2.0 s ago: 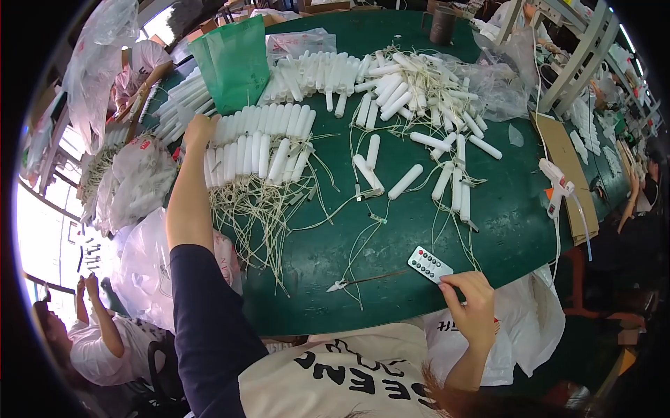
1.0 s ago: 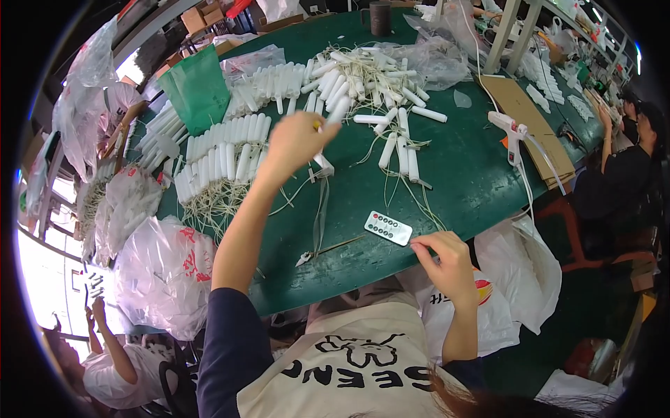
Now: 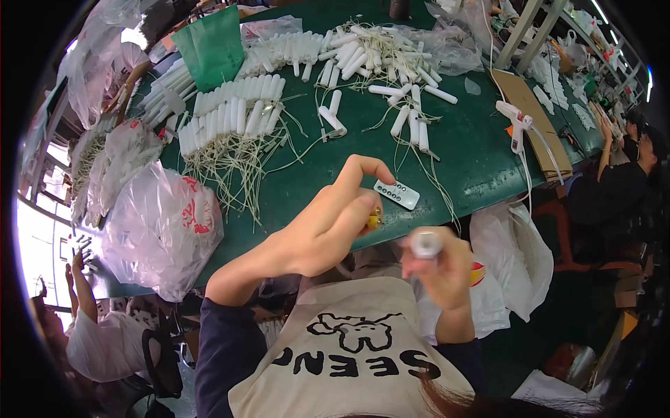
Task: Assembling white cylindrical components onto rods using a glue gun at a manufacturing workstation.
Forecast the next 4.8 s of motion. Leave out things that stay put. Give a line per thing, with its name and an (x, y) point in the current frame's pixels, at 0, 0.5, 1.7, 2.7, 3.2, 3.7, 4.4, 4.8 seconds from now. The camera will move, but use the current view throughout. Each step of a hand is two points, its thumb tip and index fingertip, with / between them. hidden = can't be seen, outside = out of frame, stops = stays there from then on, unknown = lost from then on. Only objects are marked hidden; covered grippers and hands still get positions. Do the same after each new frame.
small white remote control: (397, 193) (397, 193) (397, 193) (397, 193) (393, 191) (394, 198) (409, 200) (398, 195)
thin rod with white flame-shaped tip: (336, 208) (336, 208) (336, 208) (364, 242) (354, 246) (357, 252) (357, 255) (343, 233)
white candle tube with wire: (425, 246) (399, 246) (406, 228) (399, 234) (380, 243) (382, 250) (382, 253) (373, 233)
left hand: (378, 200)/(384, 187) (379, 218)/(396, 201) (357, 201)/(352, 185) (390, 220)/(389, 223) (371, 242)/(381, 244) (376, 250)/(386, 253) (376, 254)/(386, 259) (362, 226)/(370, 231)
right hand: (403, 263)/(404, 242) (380, 251)/(387, 229) (391, 233)/(394, 219) (384, 240)/(392, 223) (396, 197)/(403, 183) (393, 204)/(405, 193) (405, 202)/(412, 190) (401, 193)/(406, 180)

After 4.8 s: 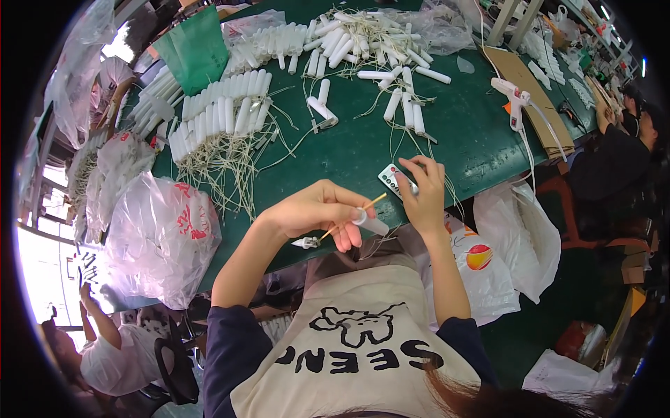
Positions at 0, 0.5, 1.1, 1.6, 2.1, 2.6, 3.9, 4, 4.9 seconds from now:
thin rod with white flame-shaped tip: (340, 225) (352, 174) (315, 173) stops
white candle tube with wire: (371, 223) (398, 202) (374, 211) (378, 206) (395, 204) (163, 307) hidden hidden hidden
small yellow battery: hidden hidden hidden hidden (330, 192) hidden (134, 213) (150, 202) (294, 73)
left hand: (359, 216)/(368, 221) (346, 180)/(345, 177) (378, 180)/(380, 214) (369, 166)/(376, 205) (340, 188)/(355, 210) (171, 339)/(137, 289) (137, 210)/(134, 203) (153, 189)/(148, 181) (304, 72)/(288, 91)
right hand: (398, 178)/(403, 165) (394, 210)/(396, 193) (389, 219)/(377, 201) (397, 213)/(376, 195) (390, 217)/(395, 196) (385, 251)/(398, 202) (365, 221)/(364, 213) (365, 219)/(365, 211) (393, 208)/(395, 204)

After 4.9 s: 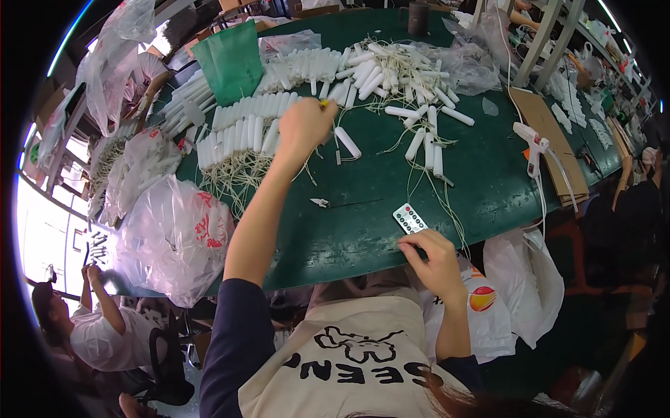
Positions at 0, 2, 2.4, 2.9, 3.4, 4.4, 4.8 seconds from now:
thin rod with white flame-shaped tip: (345, 204) (345, 204) (345, 204) (345, 204) (356, 229) (377, 281) (355, 287)
white candle tube with wire: hidden (408, 266) (401, 260) (396, 260) (384, 258) (406, 265) (377, 280)
small yellow battery: (325, 103) hidden (387, 253) hidden hidden hidden hidden
left hand: (335, 103)/(318, 120) (399, 249)/(410, 229) (388, 232)/(407, 217) (381, 219)/(386, 199) (354, 201)/(350, 196) (403, 265)/(411, 266) (368, 278)/(381, 282)
right hand: (404, 248)/(406, 243) (397, 273)/(399, 251) (395, 271)/(397, 251) (390, 271)/(392, 251) (387, 274)/(390, 252) (402, 277)/(406, 257) (415, 230)/(429, 216)

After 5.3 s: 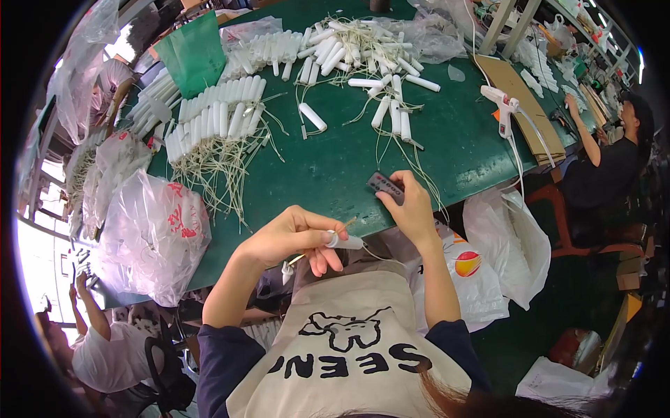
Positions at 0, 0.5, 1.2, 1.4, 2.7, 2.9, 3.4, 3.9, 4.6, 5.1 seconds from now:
small white remote control: (386, 188) (424, 202) (424, 219) (423, 222) (368, 186) stops
thin rod with white flame-shaped tip: (312, 249) (323, 249) (347, 245) (348, 247) (324, 224) (305, 242) (304, 213) (303, 193) stops
white candle tube with wire: (344, 241) (349, 244) (355, 249) (354, 251) (339, 228) (352, 222) (404, 209) (366, 228) (377, 231) (346, 244)
left hand: (328, 238)/(342, 242) (336, 240)/(351, 243) (340, 249)/(355, 252) (340, 253)/(356, 256) (326, 224)/(341, 229) (337, 212)/(353, 215) (324, 178)/(322, 171) (365, 194)/(370, 222) (362, 194)/(361, 230) (349, 258)/(348, 232)
right hand: (381, 194)/(394, 180) (423, 192)/(418, 188) (429, 206)/(421, 220) (426, 211)/(421, 226) (365, 188)/(368, 172) (353, 237)/(346, 217) (396, 219)/(396, 210) (385, 238)/(372, 214) (392, 236)/(375, 219) (345, 261)/(352, 232)

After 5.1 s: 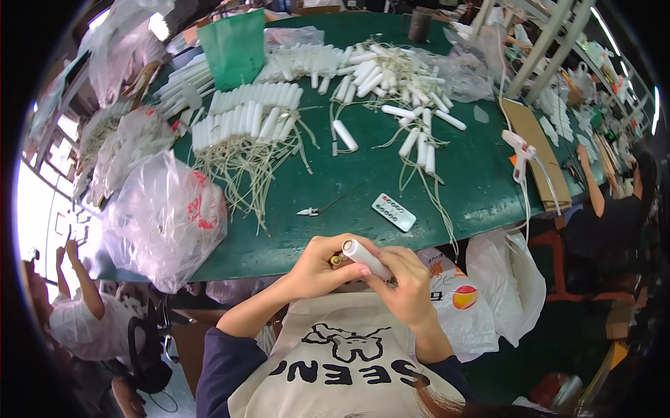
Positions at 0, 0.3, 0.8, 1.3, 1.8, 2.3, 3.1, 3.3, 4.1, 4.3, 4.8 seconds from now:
white candle tube with wire: (367, 260) (253, 241) (218, 79) (214, 102) hidden hidden hidden hidden hidden hidden hidden
white candle tube with wire: (344, 135) (344, 135) (344, 135) (344, 135) (344, 135) (344, 135) (344, 135) (344, 135) (344, 135) (345, 136) (385, 145)
white candle tube with wire: (430, 159) (430, 159) (430, 159) (430, 159) (430, 159) (430, 159) (433, 162) (441, 157) (545, 166) (504, 155) (453, 191)
small yellow battery: (337, 259) hidden hidden hidden hidden hidden hidden hidden (357, 149) stops
left hand: (369, 274)/(371, 250) (262, 260)/(269, 226) (235, 77)/(210, 98) (224, 100)/(209, 111) (216, 79)/(207, 93) (227, 93)/(212, 99) (307, 45)/(282, 48) (362, 76)/(338, 71) (365, 148)/(360, 137) (341, 141)/(348, 132) (377, 155)/(385, 141)
right hand: (363, 276)/(375, 251) (389, 262)/(399, 242) (398, 252)/(399, 249) (400, 245)/(401, 242) unknown

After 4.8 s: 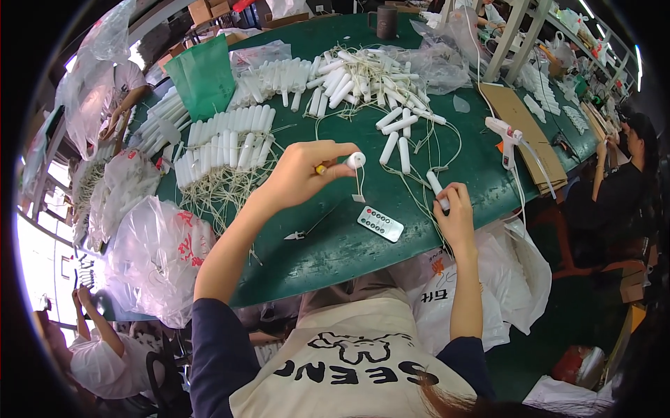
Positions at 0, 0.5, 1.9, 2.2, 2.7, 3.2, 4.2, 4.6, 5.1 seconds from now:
thin rod with white flame-shaped tip: (311, 228) (311, 228) (311, 228) (311, 228) (322, 216) (332, 205) (367, 285) (361, 286) (353, 322)
white candle tube with wire: (354, 161) (409, 253) (379, 278) (376, 281) (379, 282) (390, 278) (373, 287) (364, 290) (339, 319)
small yellow battery: (321, 168) hidden (364, 246) hidden hidden hidden hidden hidden hidden
left hand: (348, 173)/(354, 156) (382, 262)/(407, 261) (370, 253)/(380, 223) (360, 262)/(389, 236) (332, 221)/(325, 211) (323, 215)/(319, 212) (363, 284)/(376, 284) (356, 288)/(368, 293) (342, 321)/(353, 327)
right hand: (440, 203)/(443, 196) (430, 243)/(386, 234) (367, 287)/(373, 268) (363, 288)/(371, 271) (365, 290)/(376, 271) (381, 288)/(386, 268) (365, 299)/(384, 281) (378, 297)/(388, 272) (371, 224)/(382, 207)

